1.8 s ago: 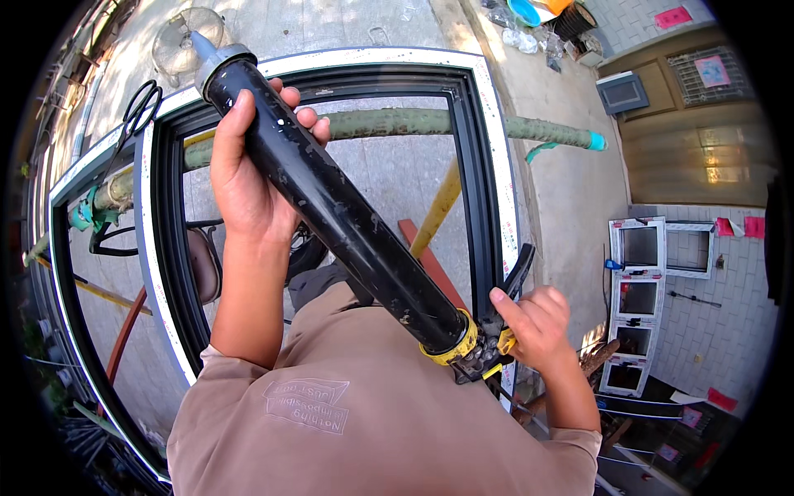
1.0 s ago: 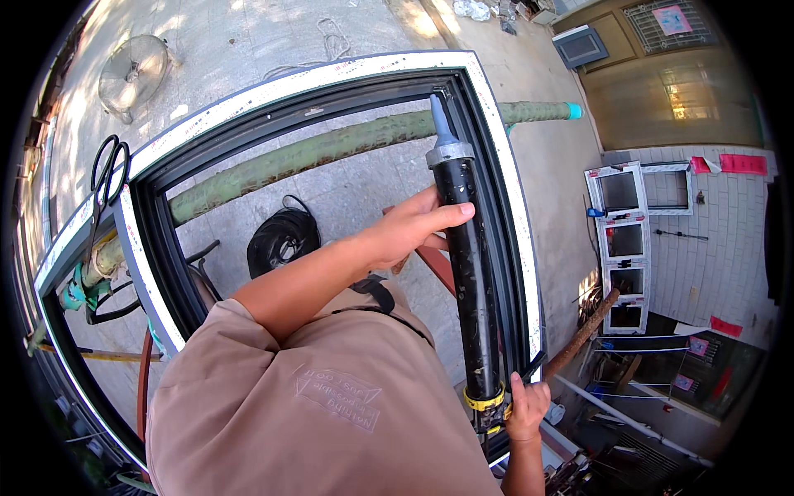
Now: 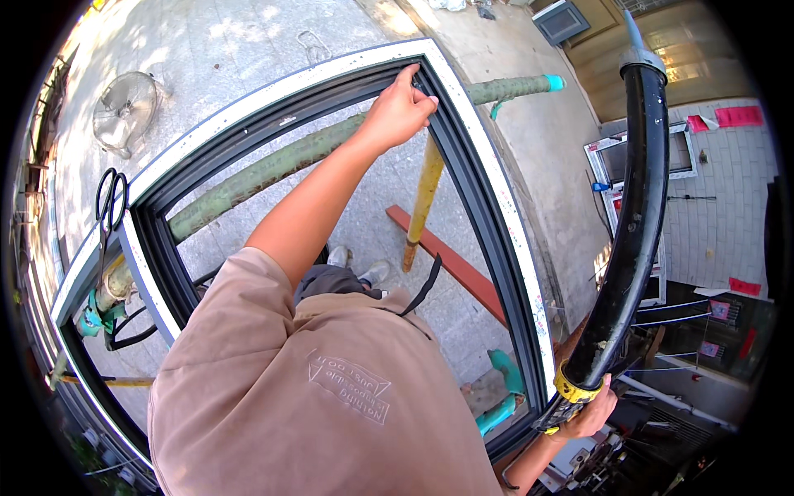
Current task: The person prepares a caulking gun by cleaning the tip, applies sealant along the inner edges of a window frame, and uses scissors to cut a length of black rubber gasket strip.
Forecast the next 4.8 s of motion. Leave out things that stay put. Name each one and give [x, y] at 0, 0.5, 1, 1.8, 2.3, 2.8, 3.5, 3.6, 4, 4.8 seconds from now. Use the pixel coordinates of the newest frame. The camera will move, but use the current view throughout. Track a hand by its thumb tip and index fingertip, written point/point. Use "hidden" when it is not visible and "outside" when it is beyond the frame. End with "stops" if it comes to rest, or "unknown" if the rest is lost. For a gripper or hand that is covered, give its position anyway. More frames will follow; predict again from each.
black caulking gun with yellow collar: [638, 226] [608, 232] [468, 245] [480, 247] [440, 247] [440, 233] [452, 231] [454, 230] [454, 230] [444, 231]
left hand: [433, 103]/[414, 72] [429, 149]/[412, 157] [427, 129]/[420, 110] [412, 108]/[429, 126] [428, 127]/[440, 149] [426, 119]/[442, 145] [440, 101]/[448, 132] [442, 99]/[450, 130] [443, 98]/[449, 130] [440, 116]/[445, 136]
right hand: [582, 382]/[610, 374] [565, 385]/[591, 375] [512, 392]/[516, 379] [510, 391]/[516, 378] [489, 376]/[489, 355] [485, 367]/[487, 344] [484, 388]/[512, 370] [487, 391]/[516, 373] [485, 388]/[517, 374] [480, 371]/[494, 359]

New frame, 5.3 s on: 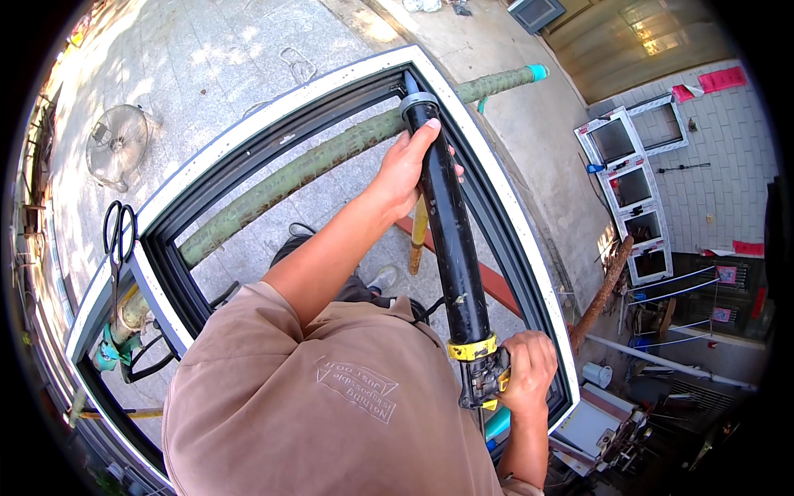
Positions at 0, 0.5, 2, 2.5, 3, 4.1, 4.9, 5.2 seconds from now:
black caulking gun with yellow collar: [450, 228] [444, 227] [433, 223] [438, 219] [474, 212] [611, 265] [537, 413] [492, 435]
left hand: [433, 120]/[440, 139] [433, 127]/[437, 145] [432, 143]/[437, 150] [442, 142]/[447, 147] [498, 143]/[500, 139] [660, 168]/[656, 185] [599, 401]/[583, 405] [545, 433]/[530, 431]
right hand: [500, 358]/[509, 347] [490, 352]/[495, 342] [478, 328]/[478, 323] [481, 329]/[480, 316] [475, 351]/[495, 324] [539, 377]/[563, 356] [414, 472]/[435, 466] [376, 483]/[393, 480]

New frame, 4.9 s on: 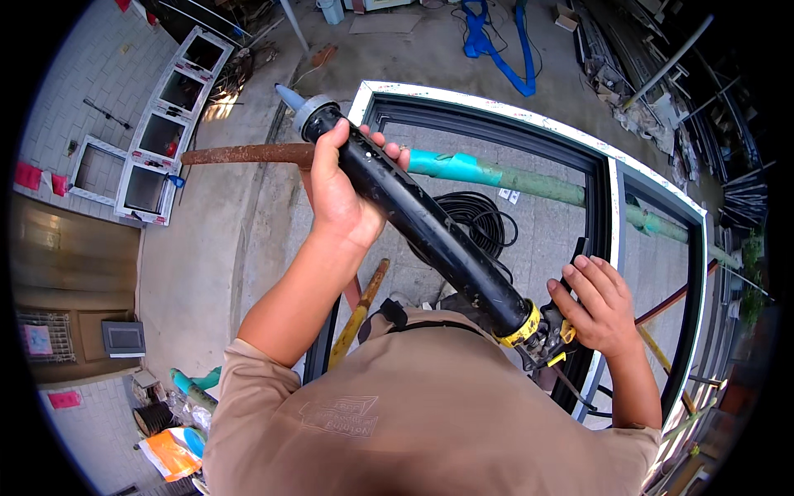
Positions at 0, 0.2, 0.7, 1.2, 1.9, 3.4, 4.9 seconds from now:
black caulking gun with yellow collar: [422, 223] [483, 227] [488, 215] [480, 204] [476, 200] [482, 197] [467, 203]
left hand: [339, 120]/[363, 133] [437, 136]/[447, 155] [438, 140]/[449, 159] [433, 136]/[444, 155] [426, 130]/[439, 150] [422, 119]/[439, 145] [418, 135]/[435, 151]
right hand: [568, 300]/[553, 287] [596, 314]/[587, 298] [595, 286]/[587, 271] [591, 274]/[582, 260] [587, 265]/[580, 251] [600, 271]/[604, 245] [581, 328]/[561, 273]

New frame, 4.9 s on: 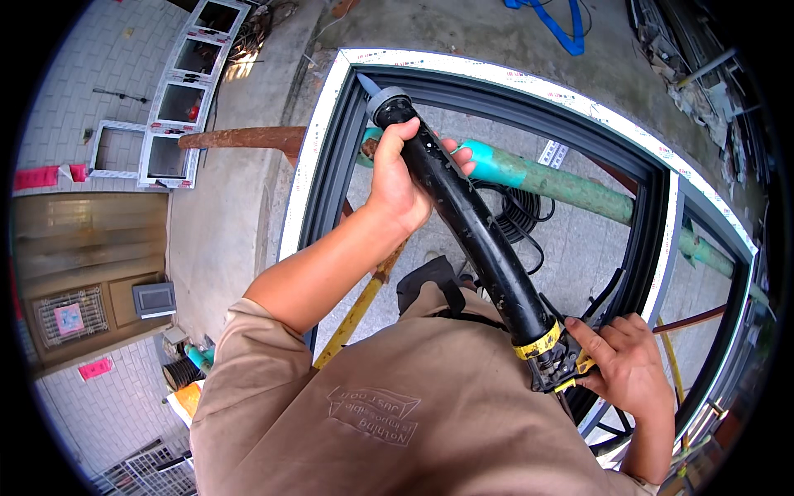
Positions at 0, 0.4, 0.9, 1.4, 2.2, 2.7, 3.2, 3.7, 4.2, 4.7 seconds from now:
black caulking gun with yellow collar: [469, 217] [469, 215] [481, 220] [486, 222] [476, 215] [469, 216] [470, 221] [493, 219] [528, 250] [573, 319]
left hand: [410, 118]/[436, 136] [408, 114]/[437, 135] [398, 97]/[440, 129] [390, 93]/[437, 121] [398, 105]/[437, 123] [398, 114]/[431, 129] [410, 113]/[432, 132] [445, 118]/[475, 127] [499, 136]/[534, 160] [613, 217]/[624, 241]
right hand: [582, 384]/[575, 321] [589, 378]/[580, 322] [623, 339]/[622, 315] [618, 360]/[636, 328] [616, 342]/[620, 319] [588, 384]/[577, 322] [584, 368]/[572, 324] [579, 391]/[576, 345] [585, 409]/[587, 381] [549, 452]/[568, 436]

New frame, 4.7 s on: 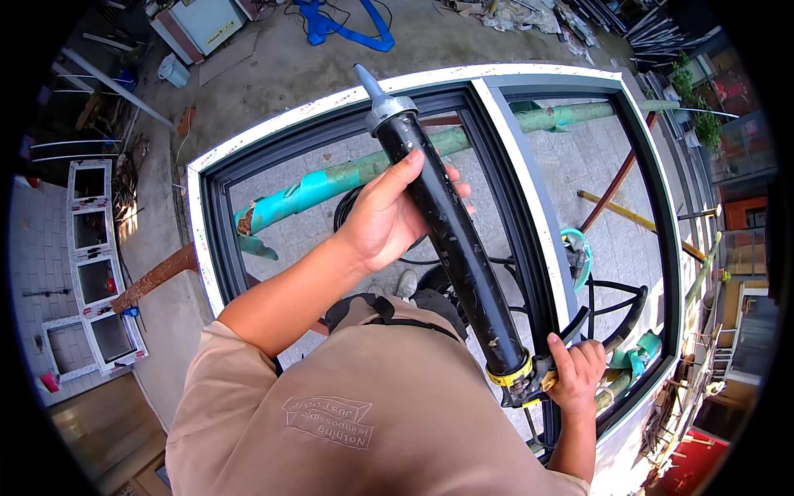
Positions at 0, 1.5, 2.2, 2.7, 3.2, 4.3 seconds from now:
black caulking gun with yellow collar: [457, 244] [472, 256] [468, 243] [464, 243] stops
left hand: [410, 151]/[440, 159] [480, 177]/[488, 188] [477, 149]/[486, 176] [474, 150]/[485, 173] stops
right hand: [554, 361]/[554, 336] [512, 402]/[519, 386] [481, 394]/[503, 379] [471, 399]/[491, 384] [476, 398]/[495, 381] [475, 393]/[490, 378]

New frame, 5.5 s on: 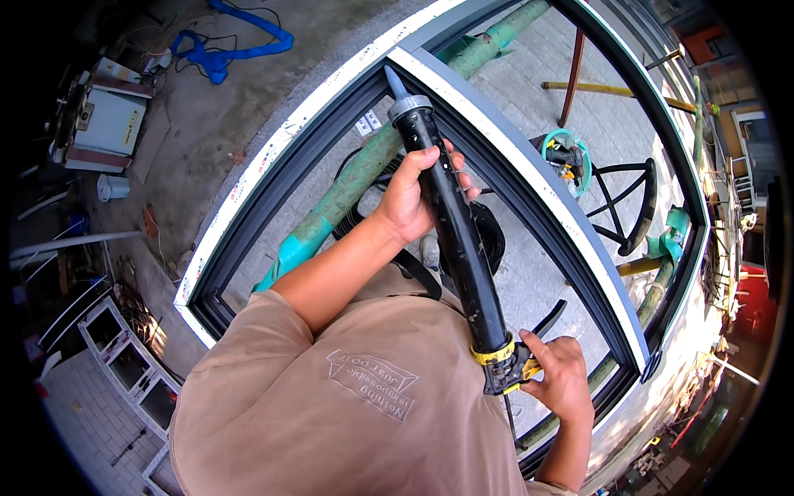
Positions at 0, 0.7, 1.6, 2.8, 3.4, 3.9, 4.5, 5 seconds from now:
black caulking gun with yellow collar: [459, 233] [492, 240] [491, 246] [434, 252] [412, 249] [405, 224] [420, 209] [493, 219]
left hand: [432, 148]/[449, 146] [488, 200]/[495, 181] [458, 172]/[473, 177] [363, 254]/[474, 182] [359, 243]/[394, 183] [283, 153]/[346, 118] [318, 116]/[373, 100] [464, 170]/[514, 137]
right hand: [524, 387]/[526, 336] [545, 375]/[551, 334] [590, 361]/[586, 332] [557, 359]/[555, 333] [552, 335]/[541, 290] [570, 356]/[565, 306] [506, 346]/[526, 309] [571, 367]/[563, 336]

